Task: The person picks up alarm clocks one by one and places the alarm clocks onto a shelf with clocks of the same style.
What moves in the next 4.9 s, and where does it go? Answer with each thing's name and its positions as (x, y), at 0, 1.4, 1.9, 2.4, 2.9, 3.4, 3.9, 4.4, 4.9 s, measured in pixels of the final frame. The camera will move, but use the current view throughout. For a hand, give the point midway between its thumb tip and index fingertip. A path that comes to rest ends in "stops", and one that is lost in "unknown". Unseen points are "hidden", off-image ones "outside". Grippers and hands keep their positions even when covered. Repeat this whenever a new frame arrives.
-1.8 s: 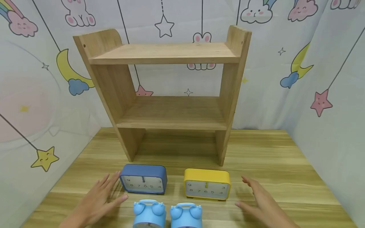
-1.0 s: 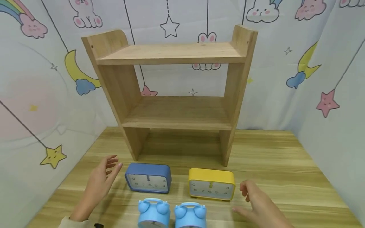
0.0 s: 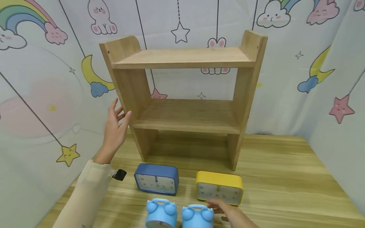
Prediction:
light blue twin-bell alarm clock: (198, 218) hidden (199, 212) (202, 209) (205, 203) (204, 189) (203, 170) (199, 157) (196, 139)
left hand: (122, 105) (121, 91) stops

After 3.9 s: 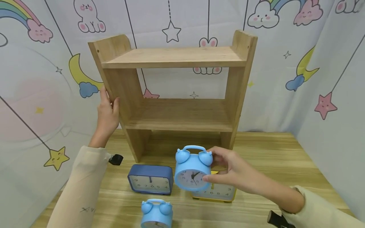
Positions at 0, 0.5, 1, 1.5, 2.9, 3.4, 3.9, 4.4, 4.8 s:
light blue twin-bell alarm clock: (193, 170) (189, 157) (186, 139) (183, 120) (167, 93) (157, 78) (151, 66) (144, 55) (142, 43)
right hand: (199, 168) (196, 154) (193, 136) (191, 116) (175, 86) (164, 72) (159, 61) (151, 48) (148, 39)

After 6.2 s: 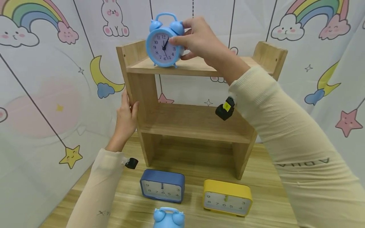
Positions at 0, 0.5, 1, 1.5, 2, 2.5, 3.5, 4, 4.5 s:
right hand: (170, 38) (170, 37) (171, 38) (175, 34) (183, 35) (191, 35) (192, 140) (188, 198) (177, 214)

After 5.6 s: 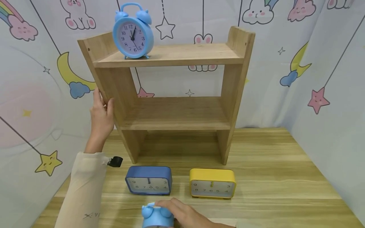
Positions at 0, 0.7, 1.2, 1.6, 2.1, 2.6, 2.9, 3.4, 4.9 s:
light blue twin-bell alarm clock: (158, 218) (164, 212) (175, 202) (182, 185) (188, 164) (194, 137) (198, 122) (204, 97) (203, 32)
right hand: (156, 217) (167, 202) (178, 188) (186, 172) (193, 149) (198, 124) (201, 108) (208, 81) (208, 13)

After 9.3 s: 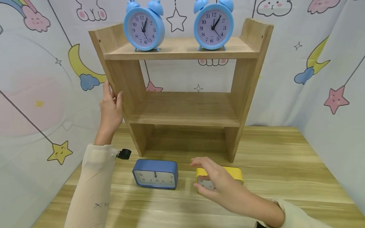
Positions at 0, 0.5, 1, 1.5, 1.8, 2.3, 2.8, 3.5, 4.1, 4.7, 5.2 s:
dark blue rectangular alarm clock: (156, 174) (156, 174) (156, 174) (156, 174) (155, 174) (155, 175) (154, 178) (154, 189) (154, 190) (156, 182) (158, 170)
right hand: (189, 173) (180, 177) (176, 170) (172, 168) (171, 168) (171, 169) (168, 174) (169, 179) (172, 180) (177, 169) (180, 159)

